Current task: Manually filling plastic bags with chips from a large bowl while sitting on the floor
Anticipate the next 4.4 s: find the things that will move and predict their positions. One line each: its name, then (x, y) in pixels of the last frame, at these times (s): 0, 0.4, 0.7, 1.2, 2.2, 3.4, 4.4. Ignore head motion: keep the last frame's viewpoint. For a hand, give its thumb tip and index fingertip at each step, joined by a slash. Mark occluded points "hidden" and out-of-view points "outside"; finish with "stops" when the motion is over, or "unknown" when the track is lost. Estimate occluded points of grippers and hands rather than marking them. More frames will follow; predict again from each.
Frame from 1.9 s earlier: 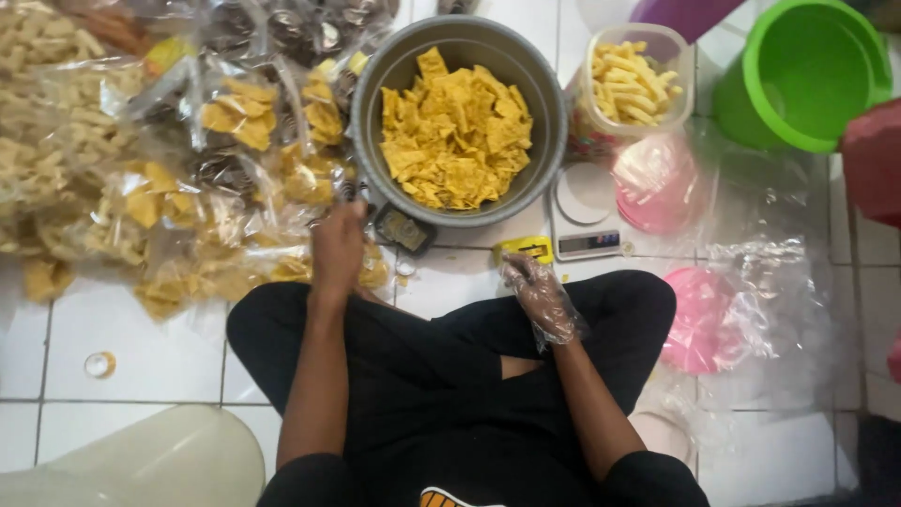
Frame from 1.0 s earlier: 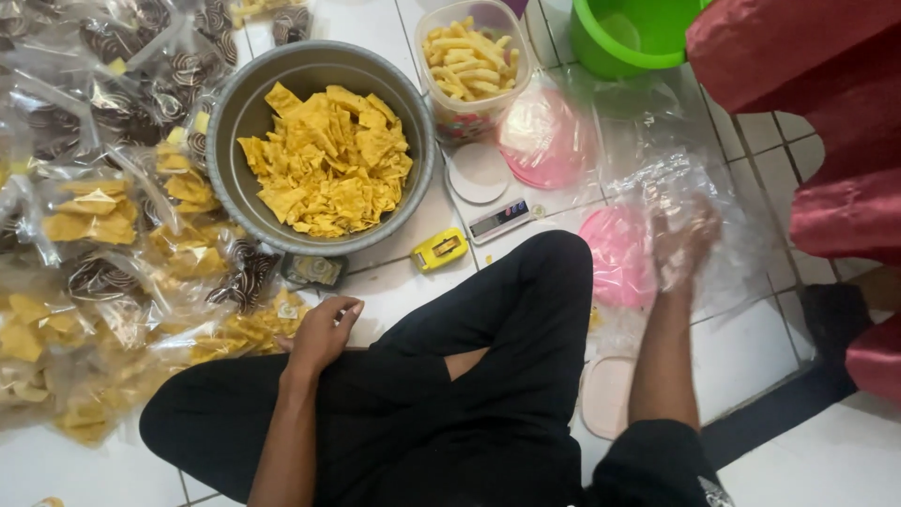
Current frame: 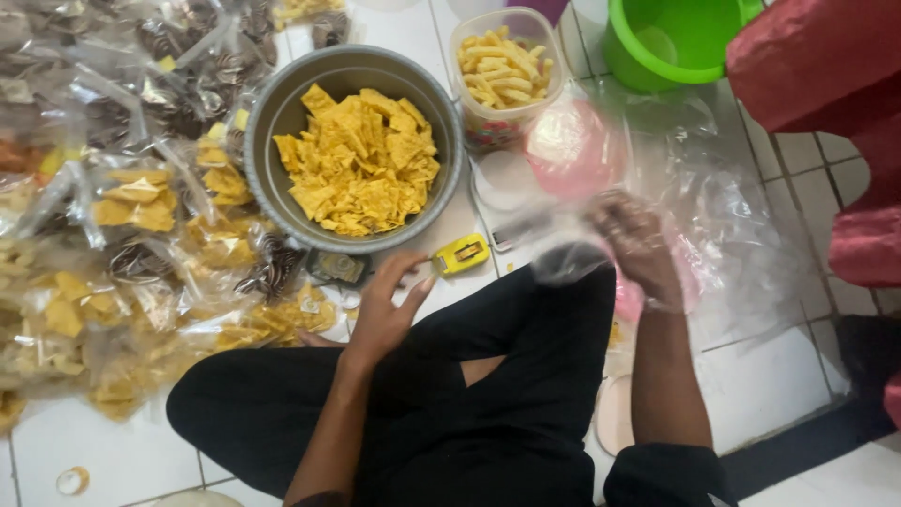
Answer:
clear plastic bag: (560, 242) (445, 292) (408, 297) (397, 304) (394, 290) (391, 314) (430, 319)
left hand: (431, 282)/(429, 256) (401, 285)/(404, 292) (357, 290)/(359, 299) (321, 296)/(342, 304) (351, 305)/(345, 309) (365, 316)/(375, 331) (437, 330)/(430, 333)
right hand: (593, 212)/(589, 213) (463, 266)/(466, 269) (437, 291)/(438, 267) (443, 271)/(445, 271) (436, 257)/(448, 244) (419, 319)/(404, 296) (427, 321)/(423, 302)

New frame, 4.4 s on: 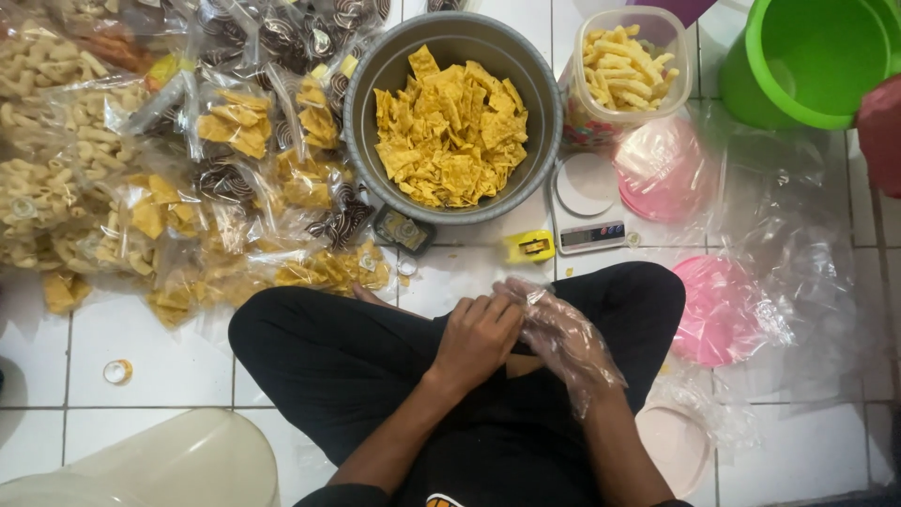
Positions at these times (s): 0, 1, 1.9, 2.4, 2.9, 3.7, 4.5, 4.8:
clear plastic bag: (518, 303) (499, 280) (472, 307) (480, 307) (474, 295) (415, 286) (371, 253) (366, 249)
left hand: (523, 315)/(514, 317) (481, 313)/(468, 301) (421, 274)/(432, 289) (424, 276)/(443, 290) (438, 284)/(413, 269) (339, 257)/(354, 249) (305, 241)/(343, 232) (304, 237)/(340, 232)
right hand: (519, 303)/(514, 285) (502, 271)/(478, 254) (510, 298)/(476, 297) (517, 310)/(478, 296) (466, 293)/(451, 261) (470, 314)/(449, 294) (453, 204)/(455, 178) (452, 191)/(464, 164)

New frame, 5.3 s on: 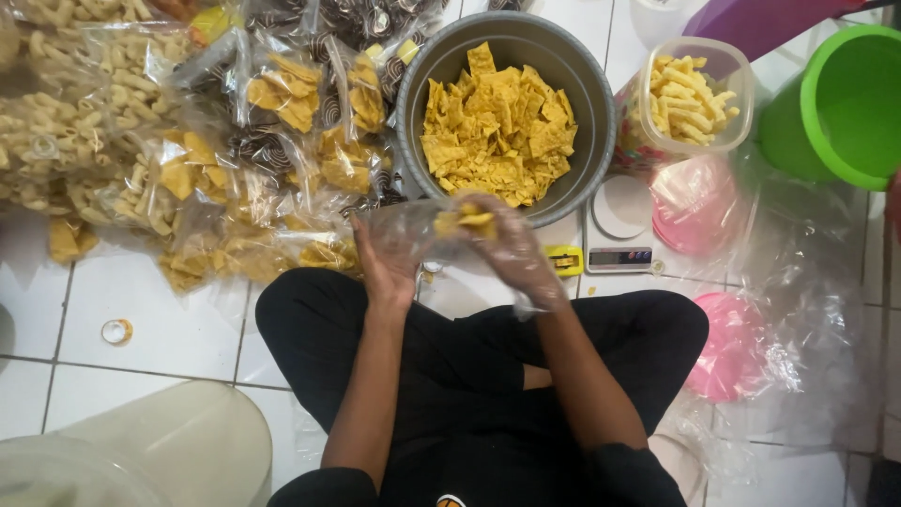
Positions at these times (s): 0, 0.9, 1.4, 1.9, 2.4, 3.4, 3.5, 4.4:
handful of yellow chips: hidden hidden (455, 160) (524, 146) (436, 206) hidden hidden hidden
left hand: (348, 217)/(379, 212) (342, 228)/(371, 218) (345, 224)/(369, 216) (354, 218)/(378, 212) (366, 213)/(386, 209) (357, 222)/(394, 213) stops
right hand: (452, 236)/(456, 208) (448, 173)/(458, 130) (447, 188)/(448, 161) (515, 158)/(534, 137) (432, 229)/(434, 204) (511, 146)/(545, 121) (503, 144)/(550, 112) (510, 147)/(530, 143)

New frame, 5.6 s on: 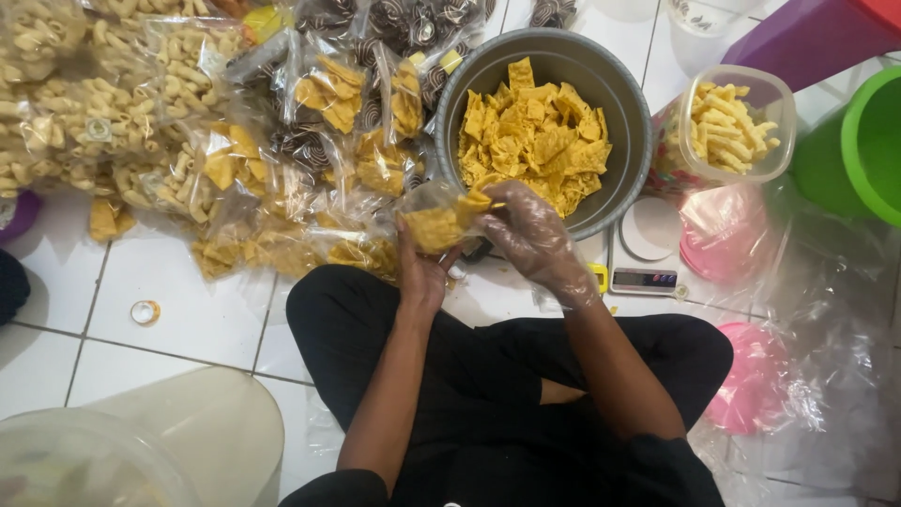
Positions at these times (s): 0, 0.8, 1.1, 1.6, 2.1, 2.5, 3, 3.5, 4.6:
clear plastic bag: (435, 221) (442, 227) (452, 231) (464, 252) (493, 271) (517, 293) (525, 279) (544, 276) (542, 285)
left hand: (396, 214)/(420, 211) (399, 219)/(432, 211) (402, 215)/(438, 209) (412, 214)/(465, 221) (468, 228)/(480, 247) (528, 332)/(507, 265) (503, 310)/(509, 277) (514, 292)/(521, 263) (475, 276)/(474, 282)
right hand: (474, 224)/(477, 198) (476, 234)/(467, 221) (486, 214)/(485, 183) (476, 240)/(489, 186) (526, 238)/(509, 227) (543, 270)/(526, 261) (542, 318)/(560, 275) (584, 288)/(572, 269) (581, 278)/(567, 265)

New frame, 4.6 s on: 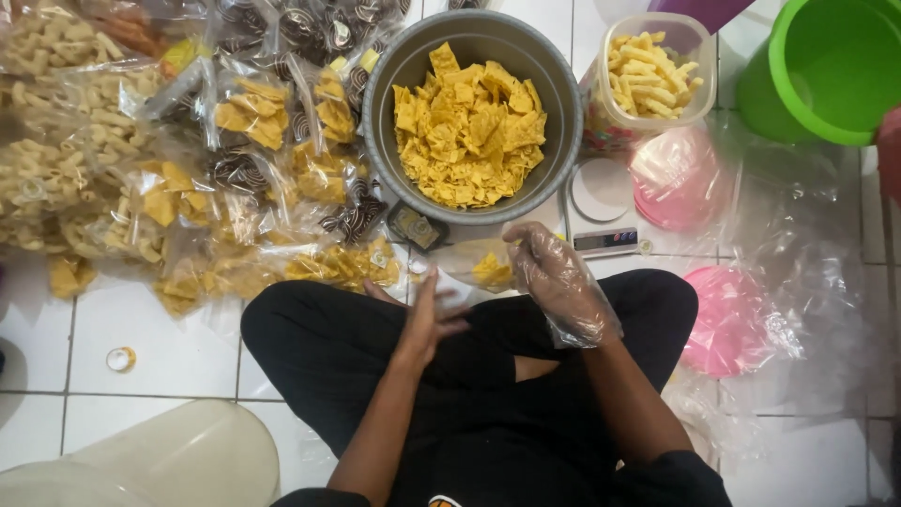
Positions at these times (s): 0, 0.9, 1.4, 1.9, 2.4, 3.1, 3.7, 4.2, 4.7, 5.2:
clear plastic bag: (480, 269) (420, 289) (369, 269) (376, 263) (388, 261) (444, 266) (570, 304) (591, 288) (627, 247) (637, 182)
left hand: (429, 270)/(436, 276) (358, 282)/(399, 261) (388, 281)/(316, 254) (406, 272)/(317, 257) (322, 261)/(356, 241) (380, 246)/(422, 236) (477, 272)/(469, 269) (549, 307)/(566, 296) (598, 235)/(611, 243) (607, 174)/(627, 171)
right hand: (515, 255)/(503, 244) (481, 254)/(458, 250) (418, 238)/(427, 249) (429, 239)/(433, 244) (475, 233)/(469, 220) (516, 295)/(491, 277) (607, 307)/(593, 296) (622, 311)/(624, 303) (668, 254)/(666, 243) (692, 163)/(680, 161)

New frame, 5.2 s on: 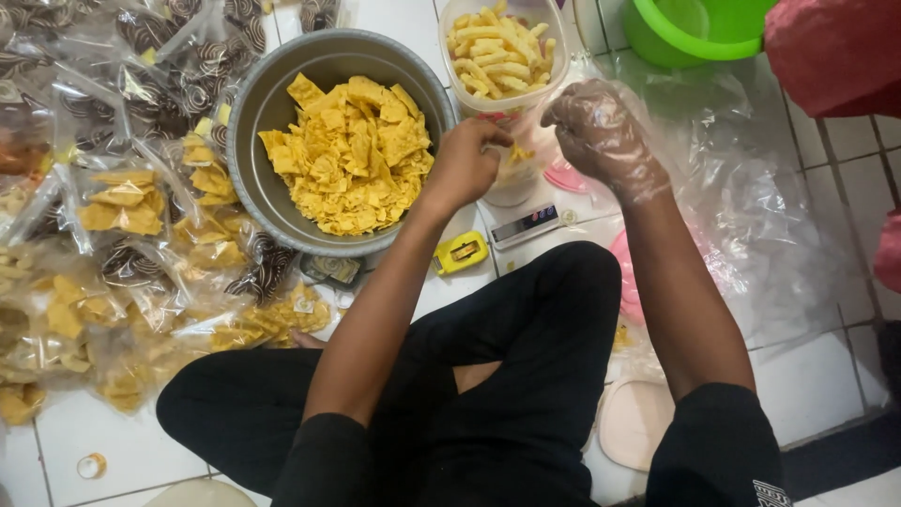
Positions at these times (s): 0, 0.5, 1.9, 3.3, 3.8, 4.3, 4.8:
clear plastic bag: (517, 158) (521, 147) (473, 263) (374, 312) (387, 309) (389, 316) (387, 321)
left hand: (485, 157)/(508, 147) (516, 122)/(511, 111) (437, 287)/(423, 269) (366, 332)/(362, 329) (376, 334)/(372, 330) stops
right hand: (564, 124)/(547, 126) (561, 106)/(542, 92) (524, 259)/(502, 250) (398, 316)/(392, 314) (423, 302)/(421, 289) (421, 314)/(431, 298) (399, 322)/(404, 306)

